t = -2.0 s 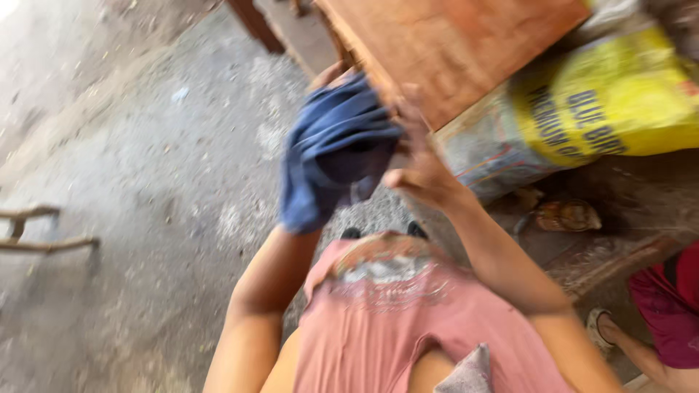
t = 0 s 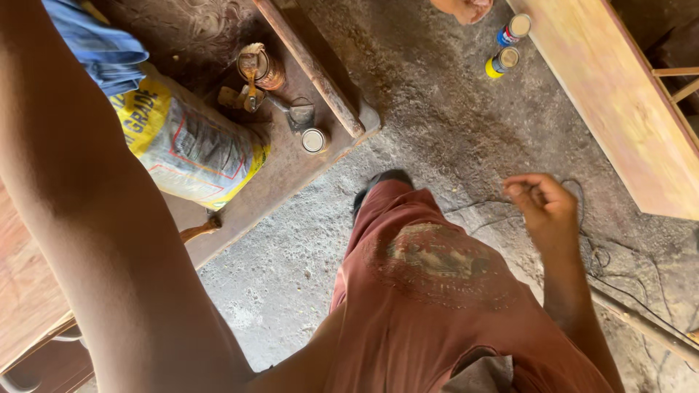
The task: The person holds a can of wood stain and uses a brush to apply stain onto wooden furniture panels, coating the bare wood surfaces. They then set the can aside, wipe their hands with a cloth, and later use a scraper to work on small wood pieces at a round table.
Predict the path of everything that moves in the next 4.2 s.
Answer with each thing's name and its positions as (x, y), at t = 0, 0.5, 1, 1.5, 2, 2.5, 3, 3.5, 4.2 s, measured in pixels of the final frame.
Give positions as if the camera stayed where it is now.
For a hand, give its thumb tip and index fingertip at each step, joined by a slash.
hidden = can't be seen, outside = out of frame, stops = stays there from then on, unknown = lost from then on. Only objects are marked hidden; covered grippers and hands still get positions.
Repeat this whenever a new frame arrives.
right hand: (512, 188)/(510, 182) (421, 15)/(422, 10) outside outside outside outside outside outside outside

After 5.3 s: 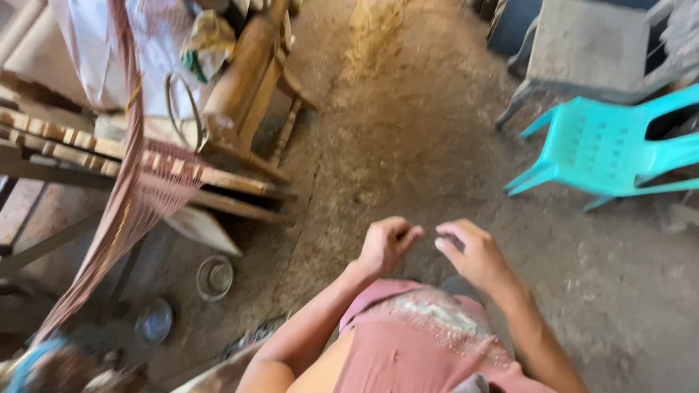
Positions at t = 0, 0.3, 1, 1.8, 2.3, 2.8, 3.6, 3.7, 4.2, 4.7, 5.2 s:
left hand: (418, 234)/(409, 237) (489, 165)/(497, 155) (463, 39)/(462, 41) outside unknown
right hand: (440, 243)/(442, 231) (529, 194)/(529, 188) outside unknown

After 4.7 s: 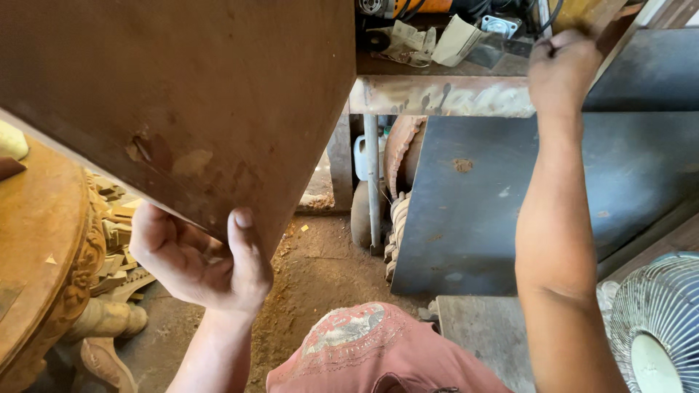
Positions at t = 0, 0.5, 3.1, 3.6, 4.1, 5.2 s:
paint-stained wooden cabinet door: (197, 100) (211, 88) hidden hidden hidden hidden
narrow pointed metal blade: (516, 47) (563, 72) (41, 350) (43, 345) (40, 345) (32, 349)
left hand: (240, 220)/(157, 200) (287, 243)/(202, 218) (58, 342)/(70, 341) (42, 331)/(63, 327) (53, 333)/(70, 333) (46, 335)/(62, 339)
right hand: (547, 44)/(548, 51) (606, 89)/(596, 99) outside (18, 334)/outside (24, 346)/(4, 350) (9, 349)/outside

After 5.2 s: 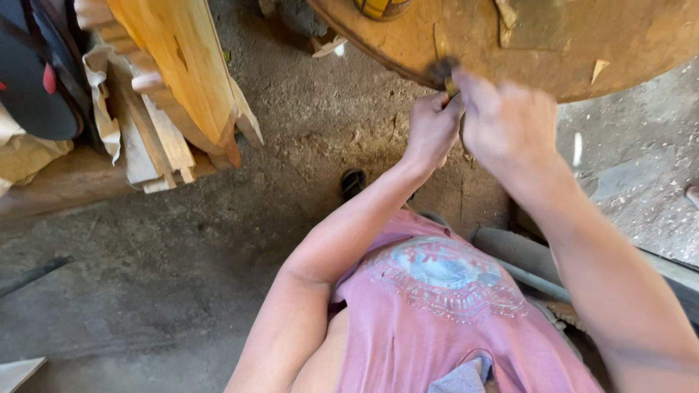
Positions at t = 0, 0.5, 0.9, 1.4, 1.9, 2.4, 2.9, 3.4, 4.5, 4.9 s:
narrow pointed metal blade: (447, 74) (445, 71) (451, 95) (495, 96) (519, 127) (522, 77) (530, 47) (523, 46) (521, 54) (522, 48)
dark-handled chisel scraper: (447, 72) (450, 81) (466, 92) (592, 129) (565, 129) (588, 95) (541, 36) (524, 28) (528, 12) (525, 44)
left hand: (466, 87)/(462, 114) (467, 82)/(467, 108) (463, 82)/(474, 107) (498, 110)/(514, 110) (530, 134)/(529, 147) (531, 83)/(512, 76) (520, 147)/(534, 92) (532, 125)/(535, 90) (539, 126)/(531, 91) (538, 127)/(530, 91)
right hand: (471, 92)/(458, 74) (467, 93)/(456, 76) (488, 116)/(477, 98) (595, 153)/(599, 123) (573, 156)/(574, 126) (589, 125)/(594, 93) (556, 61)/(546, 44) (539, 47)/(530, 27) (543, 45)/(534, 35) (543, 52)/(531, 40)

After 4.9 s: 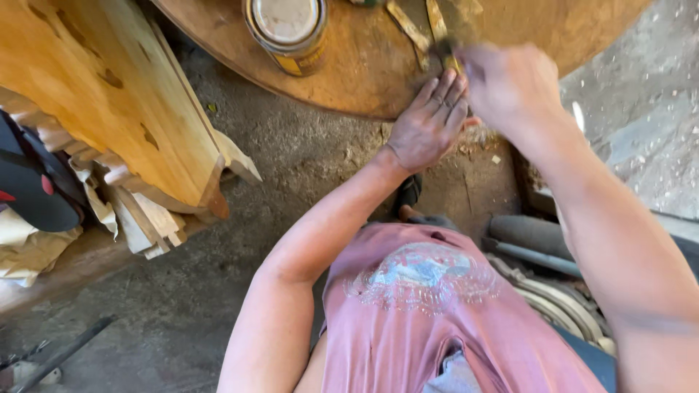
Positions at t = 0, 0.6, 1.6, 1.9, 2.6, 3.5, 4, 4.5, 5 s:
narrow pointed metal blade: (447, 52) (443, 52) (424, 60) (414, 60) (427, 68) (449, 72) (451, 72) (449, 65) (454, 66)
dark-handled chisel scraper: (448, 49) hidden (489, 65) (482, 74) (447, 15) (482, 42) (462, 49) (451, 36) (465, 47)
left hand: (482, 121)/(465, 90) (484, 115)/(470, 82) (429, 102)/(427, 81) (413, 91)/(405, 68) (428, 93)/(429, 71) (483, 128)/(454, 77) (472, 120)/(478, 88) (479, 124)/(486, 96) (485, 122)/(484, 90)
right hand: (465, 53)/(454, 43) (461, 44)/(451, 32) (499, 86)/(501, 58) (492, 93)/(489, 69) (467, 39)/(455, 26) (491, 63)/(486, 34) (472, 72)/(471, 56) (465, 86)/(468, 58) (478, 88)/(482, 73)

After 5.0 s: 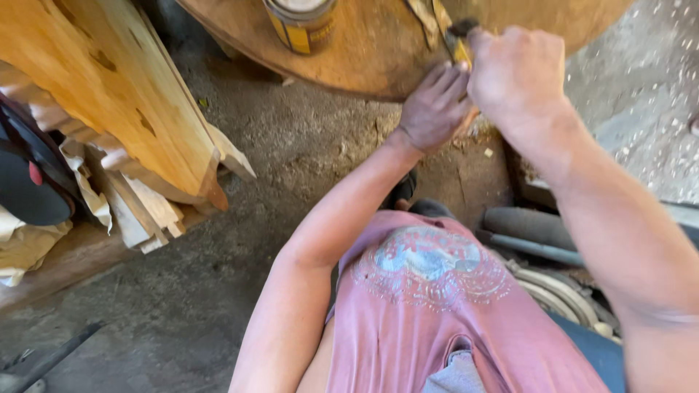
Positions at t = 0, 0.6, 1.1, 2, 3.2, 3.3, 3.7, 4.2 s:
narrow pointed metal blade: (455, 46) (456, 50) (450, 45) (456, 56) (451, 64) (451, 63) (444, 44) (465, 13)
dark-handled chisel scraper: (465, 28) (463, 31) (454, 15) (451, 38) hidden hidden outside outside
left hand: (487, 102)/(486, 69) (485, 103)/(486, 69) (493, 100)/(491, 66) (478, 110)/(480, 75) (460, 106)/(473, 81) (462, 109)/(475, 83) (446, 114)/(471, 96) outside
right hand: (479, 68)/(482, 54) (479, 66)/(478, 43) (475, 61)/(472, 29) (477, 59)/(470, 52) unknown

